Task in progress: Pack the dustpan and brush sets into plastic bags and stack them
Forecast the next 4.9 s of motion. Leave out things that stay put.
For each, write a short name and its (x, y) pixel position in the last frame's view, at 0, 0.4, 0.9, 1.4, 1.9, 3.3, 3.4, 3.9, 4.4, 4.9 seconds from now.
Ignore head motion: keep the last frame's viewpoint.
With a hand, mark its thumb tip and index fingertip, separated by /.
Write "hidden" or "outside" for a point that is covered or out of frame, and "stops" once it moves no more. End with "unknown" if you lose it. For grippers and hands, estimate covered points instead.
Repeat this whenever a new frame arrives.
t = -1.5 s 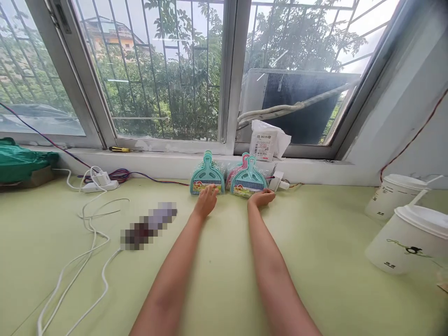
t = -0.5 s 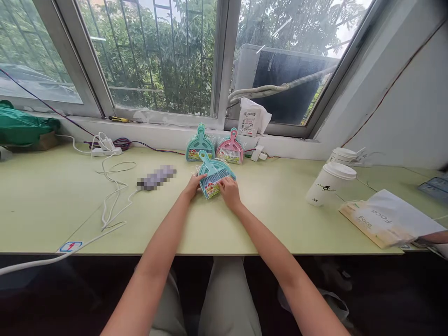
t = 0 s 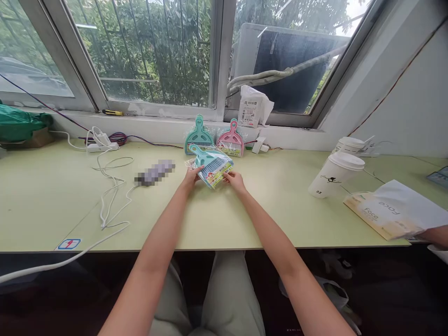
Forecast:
teal dustpan: (213, 168) (220, 171) (231, 165) (223, 169) (209, 171) (204, 181) (205, 182) (233, 189) (232, 189) (228, 189)
teal brush with blue bristles: (209, 164) (216, 166) (227, 162) (220, 165) (207, 168) (239, 188) (239, 188) (231, 186) (229, 186) (224, 186)
colorful label card of teal set: (219, 174) (225, 173) (235, 168) (228, 168) (255, 173) (259, 175) stops
clear plastic bag of teal set: (210, 169) (205, 166) (164, 155) (141, 167) stops
left hand: (204, 166)/(202, 161) (204, 166)/(203, 166) (158, 163)/(153, 160) (180, 156)/(182, 154) (194, 162)/(198, 166) (191, 173)/(190, 176) (190, 174)/(189, 177) (213, 182)/(218, 180) (212, 180)/(215, 181) (211, 173)/(216, 167)
right hand: (223, 173)/(224, 176) (228, 172)/(232, 168) (238, 169)/(241, 167) (231, 171)/(233, 169) (255, 165)/(245, 170) (236, 181)/(240, 181) (236, 181)/(241, 181) (226, 179)/(228, 179) (220, 180)/(222, 181) (219, 178)/(222, 178)

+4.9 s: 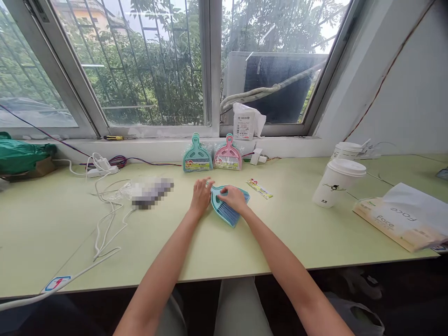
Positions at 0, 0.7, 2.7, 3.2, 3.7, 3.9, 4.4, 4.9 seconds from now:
teal dustpan: (230, 205) (200, 185) (217, 185) (223, 185) (228, 183) (231, 183) (223, 188) (222, 189)
teal brush with blue bristles: (225, 203) (198, 181) (214, 181) (219, 181) (225, 180) (228, 179) (218, 187) (218, 186)
colorful label card of teal set: (260, 189) (245, 189) (222, 186) (227, 186) (232, 183) (234, 183) (228, 187) (226, 188)
clear plastic bag of teal set: (138, 190) (138, 190) (138, 190) (138, 190) (163, 181) (189, 182) (188, 186) (187, 177)
left hand: (211, 190)/(216, 184) (195, 184)/(190, 182) (214, 190)/(209, 182) (183, 182)/(185, 177) (173, 186)/(178, 180) (181, 190)/(188, 192) (192, 193)/(193, 194) (188, 186)/(192, 183)
right hand: (219, 195)/(222, 194) (243, 191)/(236, 192) (222, 187)/(226, 181) (228, 188)/(232, 183) (233, 187)/(237, 182) (235, 186)/(239, 181) (231, 190)/(231, 184) (229, 190)/(230, 184)

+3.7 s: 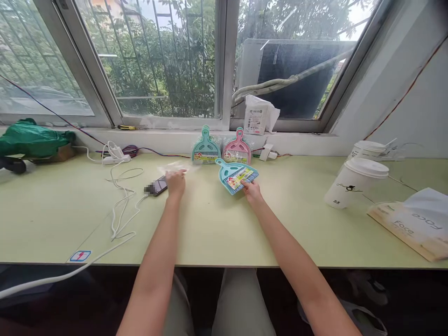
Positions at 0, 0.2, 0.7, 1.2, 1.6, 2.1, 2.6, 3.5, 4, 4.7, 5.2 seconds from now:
teal dustpan: (236, 176) (239, 177) (231, 181) (230, 182) (227, 183) (226, 176) (227, 180) (236, 169) (240, 165) (232, 169) (236, 167)
teal brush with blue bristles: (233, 174) (236, 173) (226, 180) (226, 179) (224, 180) (222, 172) (224, 176) (234, 165) (238, 161) (230, 165) (234, 163)
colorful label card of teal set: (240, 176) (243, 177) (236, 180) (235, 181) (232, 182) (230, 177) (229, 182) (242, 174) (245, 170) (238, 172) (241, 171)
clear plastic bag of teal set: (174, 171) (198, 173) (197, 177) (196, 168) (202, 170) (205, 160) (219, 169) (230, 165) (234, 161) (233, 166) (236, 167)
left hand: (182, 177)/(187, 172) (189, 181)/(196, 184) (200, 184)/(201, 186) (196, 177)/(200, 175) (208, 177)/(212, 175) (195, 168)/(178, 170) (217, 175)/(218, 169) (226, 173)/(231, 174) (232, 177)/(237, 173) (231, 176)/(229, 170) (233, 179)/(228, 171)
right hand: (241, 181)/(245, 177) (243, 180)/(248, 176) (239, 183)/(240, 178) (237, 183)/(239, 177) (233, 184)/(236, 178) (231, 181)/(235, 176) (230, 182)/(234, 178) (240, 177)/(246, 172) (244, 174)/(249, 170) (237, 176)/(242, 172) (239, 175)/(245, 169)

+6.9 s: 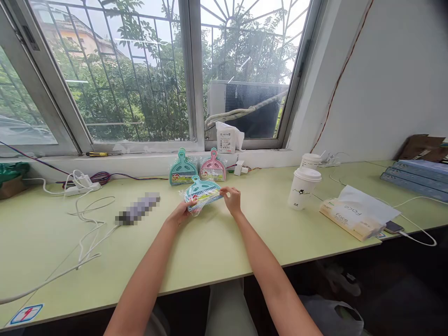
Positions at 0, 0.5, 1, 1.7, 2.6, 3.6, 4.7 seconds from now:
teal dustpan: (202, 194) (205, 195) (215, 188) (205, 188) (182, 172) stops
teal brush with blue bristles: (201, 190) (204, 191) (215, 184) (205, 185) (182, 170) stops
colorful label card of teal set: (204, 199) (207, 199) (215, 194) (204, 196) (183, 178) stops
clear plastic bag of teal set: (203, 196) (205, 197) (215, 189) (205, 190) (182, 174) stops
pink dustpan: (213, 168) (213, 168) (213, 168) (213, 168) (213, 168) (209, 165) (199, 186)
pink brush with white bristles: (213, 166) (213, 166) (213, 166) (213, 166) (213, 166) (210, 164) (197, 184)
colorful label card of pink set: (213, 176) (213, 176) (213, 176) (213, 176) (213, 176) (211, 176) (203, 198)
clear plastic bag of pink set: (213, 170) (213, 170) (213, 170) (213, 170) (213, 170) (209, 166) (199, 188)
left hand: (197, 202)/(198, 198) (201, 207)/(201, 199) (207, 206)/(204, 192) (189, 197)/(183, 188) (171, 184)/(170, 182) (171, 178)/(166, 174) (186, 188)/(189, 188)
right hand: (220, 192)/(218, 192) (221, 195)/(221, 190) (227, 195)/(229, 192) (219, 195)/(223, 191) (200, 180)/(196, 172) (222, 172)/(228, 169) (219, 182)/(216, 183)

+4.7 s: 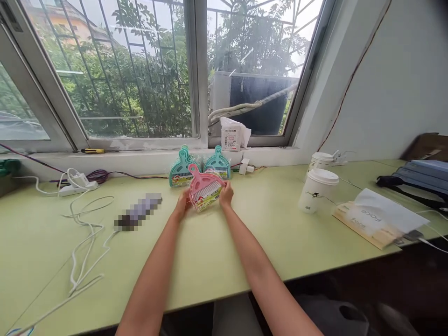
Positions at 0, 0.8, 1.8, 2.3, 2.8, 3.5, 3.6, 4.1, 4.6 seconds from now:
pink dustpan: (206, 189) (190, 193) (202, 195) (211, 194) (219, 192) (204, 197) (201, 199) (217, 200) (220, 205)
pink brush with white bristles: (204, 186) (187, 191) (199, 194) (208, 192) (217, 190) (201, 193) (199, 195) (206, 202) (207, 203)
colorful label card of pink set: (208, 200) (204, 202) (213, 203) (221, 201) (229, 199) (244, 196) (246, 196) (251, 205) (251, 205)
clear plastic bag of pink set: (206, 190) (191, 195) (198, 195) (192, 193) (122, 196) (104, 221) stops
left hand: (191, 189)/(193, 189) (184, 194)/(183, 191) (192, 196)/(193, 195) (187, 192)/(190, 196) (125, 207)/(100, 215) (190, 192)/(193, 192) (187, 191)/(191, 192) (201, 193)/(205, 197) (202, 194)/(207, 196)
right hand: (225, 183)/(222, 183) (205, 199)/(207, 202) (215, 191)/(213, 191) unknown

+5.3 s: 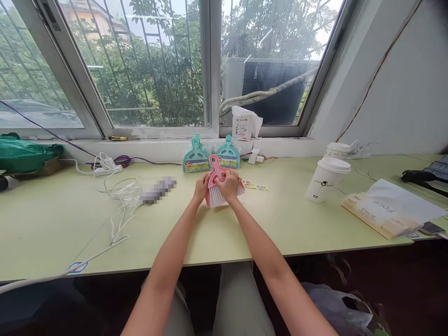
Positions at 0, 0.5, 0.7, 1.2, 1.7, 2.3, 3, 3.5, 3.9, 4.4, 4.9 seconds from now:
pink dustpan: (225, 185) (211, 184) (198, 179) (204, 192) (205, 192) (223, 194) (220, 195) (222, 198) (221, 195) (214, 185) (203, 182)
pink brush with white bristles: (217, 181) (217, 179) (221, 176) (235, 192) (231, 190) (219, 191) (217, 193) (218, 196) (218, 194) (212, 182) (201, 180)
colorful label card of pink set: (257, 187) (257, 187) (257, 187) (257, 187) (257, 187) (257, 187) (257, 187) (257, 187) (257, 187) (259, 187) (233, 187)
left hand: (210, 175)/(214, 173) (211, 177)/(213, 170) (194, 177)/(195, 169) (188, 182)/(188, 184) (194, 186)/(192, 188) (201, 180)/(197, 179) (203, 190)/(202, 183) (204, 192)/(205, 185) unknown
right hand: (218, 177)/(222, 177) (218, 175)/(222, 176) (223, 171)/(226, 172) (231, 187)/(235, 186) (227, 185)/(229, 184) (216, 190)/(216, 190) (212, 193)/(213, 191) (214, 195)/(215, 193) (215, 192)/(215, 192) (238, 178)/(240, 174) (228, 189)/(233, 185)

